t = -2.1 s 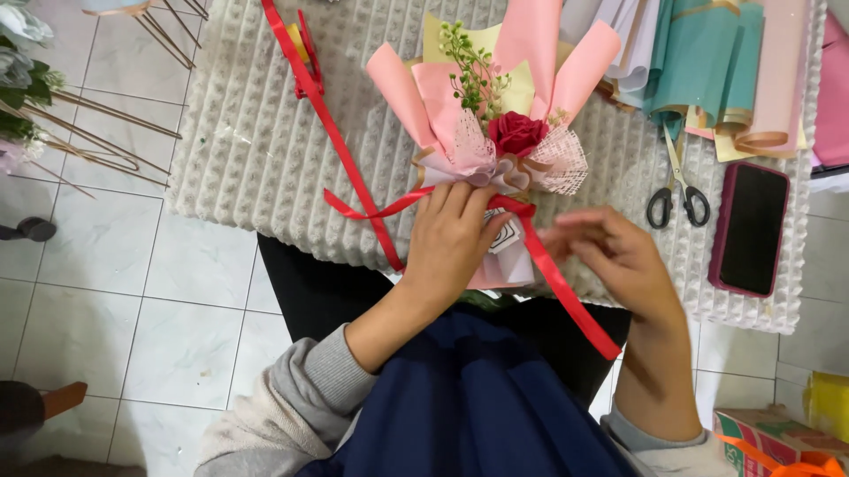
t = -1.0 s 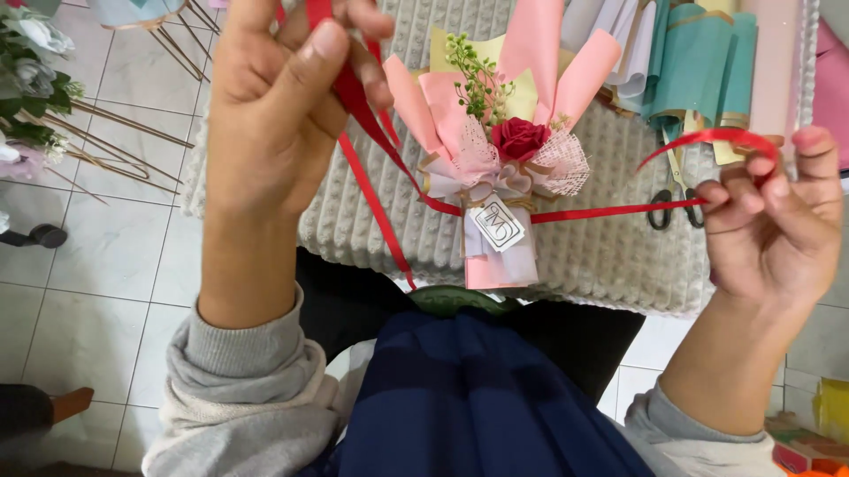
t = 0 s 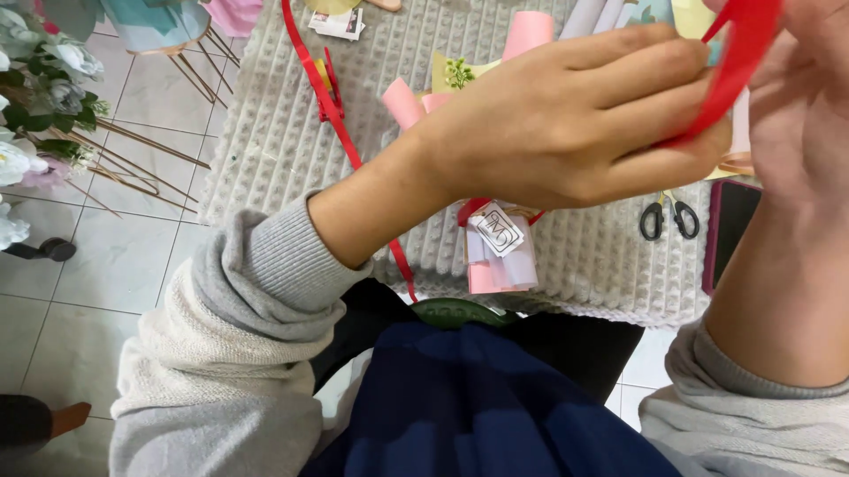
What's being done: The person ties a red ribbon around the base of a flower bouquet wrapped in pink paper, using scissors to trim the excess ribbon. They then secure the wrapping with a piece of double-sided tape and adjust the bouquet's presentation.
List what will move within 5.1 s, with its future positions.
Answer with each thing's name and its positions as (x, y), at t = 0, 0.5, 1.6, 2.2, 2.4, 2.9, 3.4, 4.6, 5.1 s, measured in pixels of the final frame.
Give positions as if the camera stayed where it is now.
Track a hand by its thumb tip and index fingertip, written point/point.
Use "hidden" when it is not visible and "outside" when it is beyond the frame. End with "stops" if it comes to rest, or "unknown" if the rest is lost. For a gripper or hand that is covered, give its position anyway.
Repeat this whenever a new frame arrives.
pink-wrapped rose bouquet: (494, 212) (494, 212) (494, 212) (488, 140) (489, 140) (501, 134) (505, 122) (508, 135) (506, 134)
short red ribbon: (470, 209) (467, 203) (521, 228) (502, 217) (511, 206) (503, 202) (499, 193) (498, 203) (501, 190)
left hand: (712, 138)/(697, 130) (624, 50)/(668, 56) (396, 200)/(403, 194) (470, 221)/(463, 219) (468, 209)/(461, 205) (460, 216)/(457, 208) (467, 228)/(463, 187) (461, 212)/(462, 223) (451, 175)/(453, 184)
right hand: outside (755, 130)/(730, 135) (692, 271)/(681, 276) (530, 224)/(534, 218) (541, 210)/(553, 207) (548, 210)/(557, 215) (527, 220)/(533, 200) (540, 234)/(535, 205) (543, 199)/(543, 195)

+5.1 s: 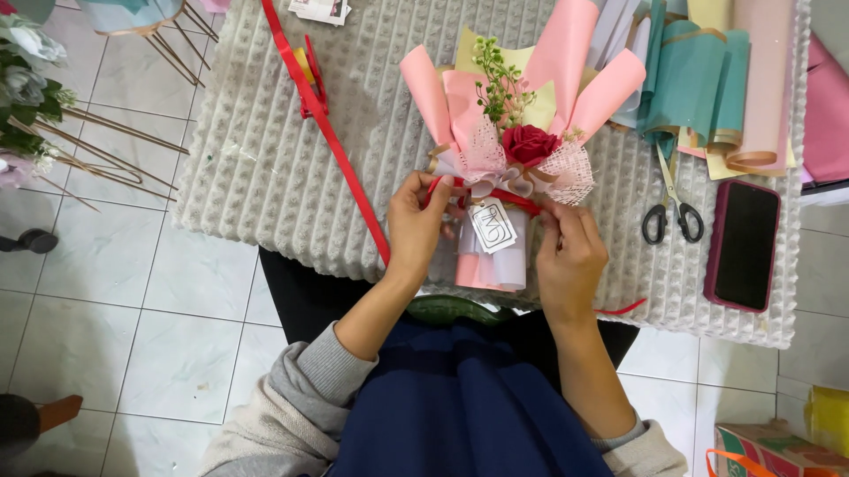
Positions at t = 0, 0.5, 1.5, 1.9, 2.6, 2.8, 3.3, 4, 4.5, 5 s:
pink-wrapped rose bouquet: (508, 140) (509, 145) (511, 146) (505, 148) (514, 164) stops
short red ribbon: (501, 196) (488, 205) (516, 210) (516, 214) (549, 225) (548, 224) (525, 241) (529, 239) (531, 259) (531, 248)
left hand: (448, 179)/(450, 189) (439, 210)/(438, 206) (447, 202)/(451, 207) (449, 237)/(447, 234) (538, 238)/(537, 234) (543, 238)/(539, 238) (524, 245)/(536, 214) (521, 248)/(513, 247) (532, 258)/(524, 251) (521, 246)/(512, 243)
right hand: (546, 207)/(546, 203) (556, 226)/(555, 219) (570, 212)/(575, 217) (560, 244)/(562, 238) (567, 227)/(552, 227) (558, 223)/(549, 225) (533, 241)/(561, 233) (530, 237)/(535, 227) (529, 258)/(526, 261) (521, 254)/(526, 254)

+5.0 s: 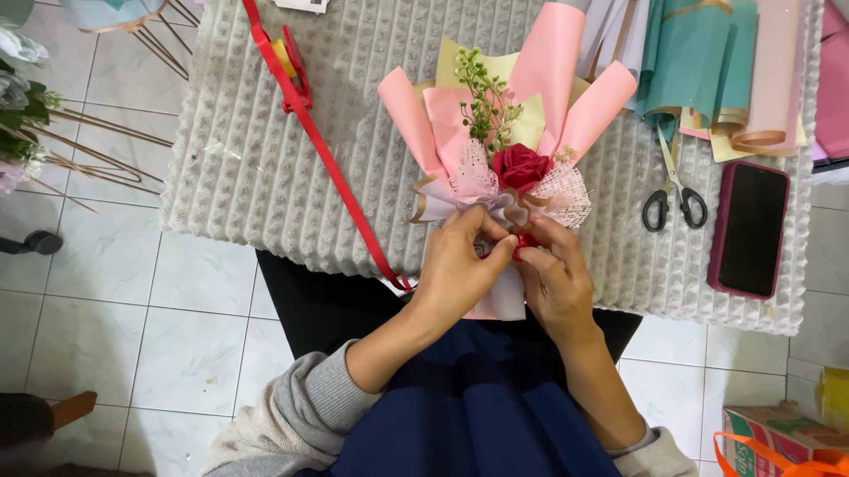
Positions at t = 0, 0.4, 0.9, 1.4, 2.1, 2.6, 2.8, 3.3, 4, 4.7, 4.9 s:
pink-wrapped rose bouquet: (504, 162) (516, 164) (519, 172) (520, 177) (519, 180) (511, 180) stops
short red ribbon: (524, 242) (514, 234) (494, 236) (503, 249) (467, 225) (486, 246) (490, 245) (490, 243) (488, 244) stops
black-handled scissors: (673, 186) (673, 186) (673, 186) (673, 186) (673, 186) (673, 186) (673, 186) (673, 186) (682, 188) (631, 354) (664, 309)
left hand: (514, 241)/(504, 237) (478, 214)/(473, 214) (457, 255)/(436, 208) (518, 313)/(522, 313) (430, 207)/(432, 200) (458, 348)/(469, 329) (460, 335)/(465, 330) (425, 319)/(429, 264) (436, 356)/(462, 318) (466, 343)/(465, 277) (449, 354)/(458, 301)
right hand: (514, 249)/(519, 249) (552, 265)/(565, 264) (575, 277)/(587, 276) (539, 279)/(542, 252) (486, 235)/(487, 230) (548, 297)/(544, 284) (543, 278)/(547, 271) (655, 262)/(646, 252) (685, 220)/(681, 216) (630, 415)/(574, 373) (594, 328)/(612, 306)

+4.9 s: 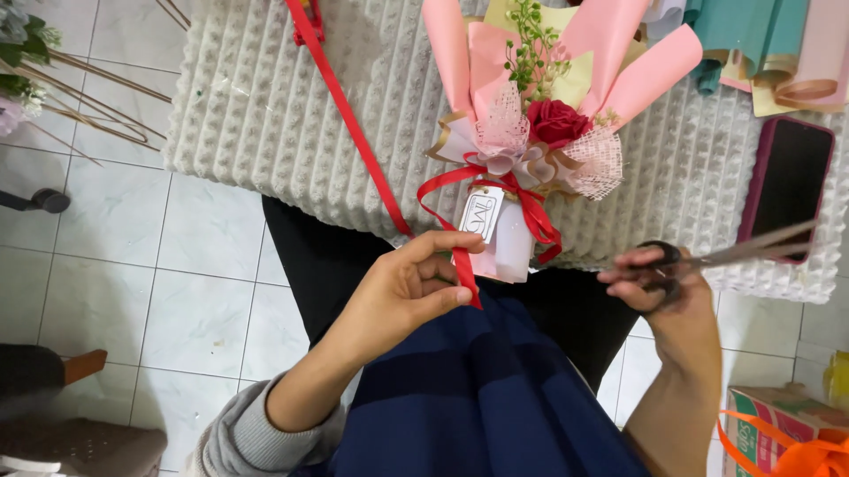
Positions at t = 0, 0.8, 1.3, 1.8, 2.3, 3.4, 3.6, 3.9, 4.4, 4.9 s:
black-handled scissors: (696, 264) (634, 278) (692, 317) (602, 334) (600, 325) (692, 276) (735, 190) (702, 177) stops
left hand: (471, 297)/(481, 244) (577, 326)/(571, 322) (605, 310)/(597, 317) (602, 285)/(598, 292) (601, 287)/(595, 294) (550, 350)/(551, 337) (461, 346)/(462, 343) (447, 236)/(446, 248) (505, 243)/(489, 225) (478, 262)/(481, 232)
right hand: (617, 286)/(638, 263) (577, 301)/(598, 283) (670, 372)/(630, 321) (580, 369)/(567, 344) (570, 353)/(566, 343) (668, 306)/(673, 278) (716, 220)/(748, 204) (681, 216)/(671, 201) (575, 287)/(571, 273) (558, 339)/(550, 325)

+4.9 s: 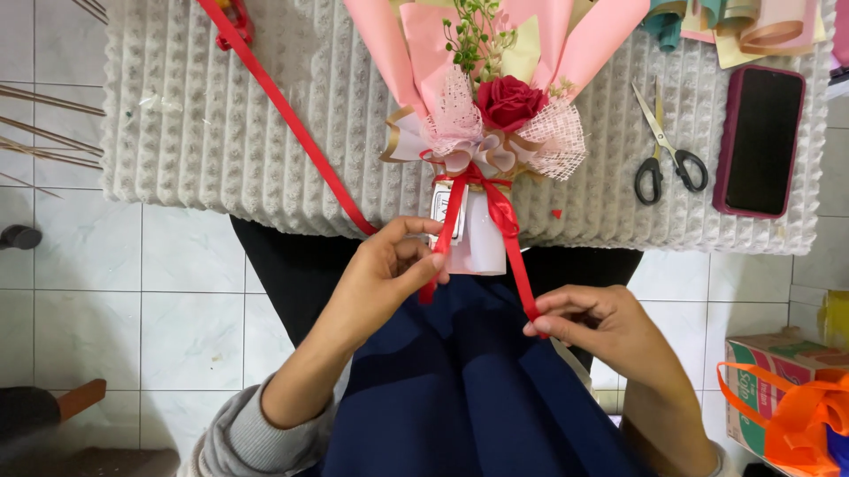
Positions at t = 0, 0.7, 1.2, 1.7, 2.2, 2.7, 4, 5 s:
pink-wrapped rose bouquet: (488, 103) (487, 102) (490, 104) (489, 128) (485, 135) (480, 143) (489, 153) (492, 158)
short red ribbon: (475, 179) (468, 178) (474, 184) (476, 208) (477, 222) (487, 234) (494, 237) (490, 247)
left hand: (442, 261)/(444, 229) (435, 193)/(427, 174) (447, 169)/(430, 136) (434, 182)/(421, 155) (474, 237)/(460, 191) (452, 244)/(434, 201) (477, 255)/(468, 215) (423, 248)/(409, 217)
right hand: (535, 328)/(527, 314) (487, 213)/(505, 191) (501, 218)/(522, 226) (536, 201)/(538, 217) (527, 239)/(509, 222) (517, 255)/(526, 259) (485, 253)/(492, 229) (525, 258)/(530, 243)

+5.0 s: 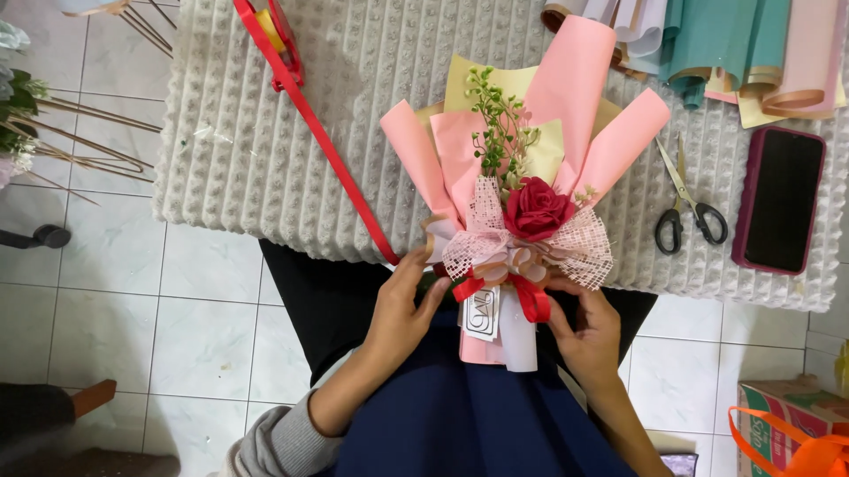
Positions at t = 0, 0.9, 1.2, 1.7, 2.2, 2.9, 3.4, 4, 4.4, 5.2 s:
pink-wrapped rose bouquet: (517, 201) (514, 199) (516, 198) (519, 208) (518, 207) (522, 211) (529, 214) (523, 153) (541, 150) (469, 141)
short red ribbon: (511, 285) (506, 280) (508, 277) (539, 287) (520, 296) (508, 290) (518, 298) (510, 275) (518, 287) (479, 222)
left hand: (446, 282)/(434, 251) (455, 280)/(454, 287) (440, 267)/(441, 281) (430, 259)/(440, 266) (438, 289)/(432, 272) (450, 301)/(451, 295) (488, 358)/(481, 350) (479, 281)/(457, 248) (491, 286)/(453, 234) (473, 261)/(427, 231)
right hand: (544, 298)/(549, 283) (579, 310)/(542, 292) (573, 303)/(557, 313) (573, 294)/(559, 303) (548, 341)/(542, 317) (515, 338)/(517, 318) (507, 299)/(517, 296) (519, 310)/(531, 299) (531, 262)/(554, 251) (499, 247)/(507, 242)

